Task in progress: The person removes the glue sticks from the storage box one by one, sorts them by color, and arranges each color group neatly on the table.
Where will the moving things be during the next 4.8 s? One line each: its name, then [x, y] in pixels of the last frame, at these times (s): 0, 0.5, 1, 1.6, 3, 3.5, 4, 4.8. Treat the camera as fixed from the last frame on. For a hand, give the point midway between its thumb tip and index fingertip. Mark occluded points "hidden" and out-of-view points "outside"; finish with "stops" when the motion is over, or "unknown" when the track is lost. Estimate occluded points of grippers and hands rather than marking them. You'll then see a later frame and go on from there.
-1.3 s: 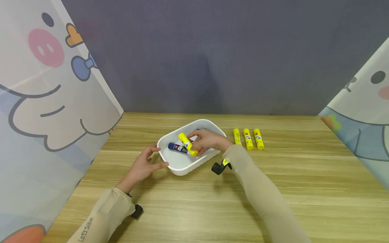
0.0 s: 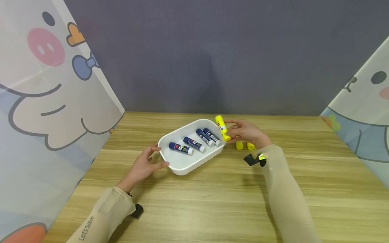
yellow glue stick: [222, 128] [239, 127] [253, 129] [268, 133] [271, 140] [271, 140] [267, 139] [265, 139]
right hand: [226, 128] [244, 127] [258, 129] [274, 134] [275, 145] [277, 142] [270, 133] [245, 131]

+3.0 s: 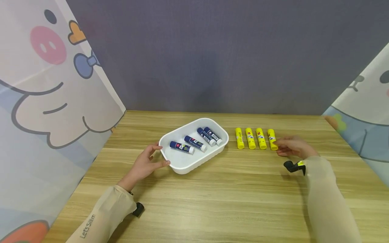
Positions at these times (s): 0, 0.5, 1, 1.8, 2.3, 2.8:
right hand: [277, 145] [279, 141] [272, 133] [246, 130] [226, 129] [209, 133]

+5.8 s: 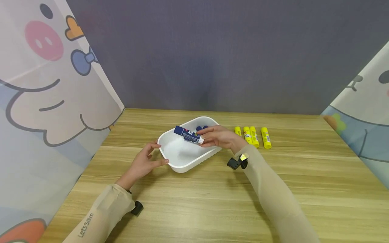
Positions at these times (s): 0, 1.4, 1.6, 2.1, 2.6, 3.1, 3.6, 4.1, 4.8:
blue glue stick: [188, 134] [233, 126] [238, 132] [244, 146] [245, 161] [245, 163] [242, 163] [241, 162] [240, 167]
right hand: [199, 137] [235, 137] [241, 142] [249, 156] [251, 167] [249, 167] [247, 166] [247, 165] [249, 160]

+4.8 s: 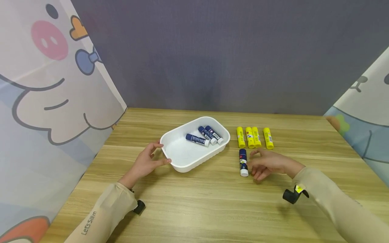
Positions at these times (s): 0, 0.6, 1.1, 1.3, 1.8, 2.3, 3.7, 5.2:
blue glue stick: [198, 140] [198, 140] [198, 140] [198, 140] [198, 140] [196, 140] [196, 136] [224, 132]
right hand: [251, 160] [242, 141] [223, 133] [215, 132] [200, 131] [195, 137] [195, 138] [226, 135]

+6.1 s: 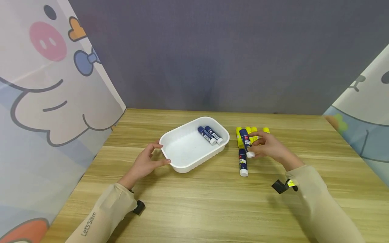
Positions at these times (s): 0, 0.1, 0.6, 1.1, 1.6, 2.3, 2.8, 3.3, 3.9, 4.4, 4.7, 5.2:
blue glue stick: [247, 143] [250, 144] [259, 157] [257, 163] stops
right hand: [250, 143] [253, 144] [263, 155] [259, 161] [256, 161] [260, 150] [247, 140] [231, 134] [213, 129] [206, 132] [203, 134] [201, 138]

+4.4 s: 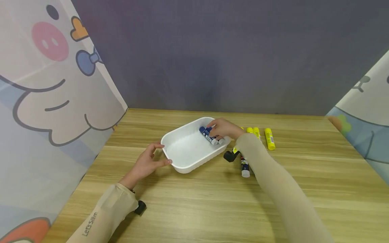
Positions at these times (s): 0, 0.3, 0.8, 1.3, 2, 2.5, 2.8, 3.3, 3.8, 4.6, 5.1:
blue glue stick: [208, 136] [206, 136] [203, 137] [203, 139] [208, 133] [215, 130] [222, 131] [233, 132] [245, 136] [263, 148] [270, 157]
right hand: [207, 132] [205, 134] [202, 138] [202, 141] [207, 135] [216, 132] [223, 131] [234, 133] [247, 136] [265, 149] [273, 160]

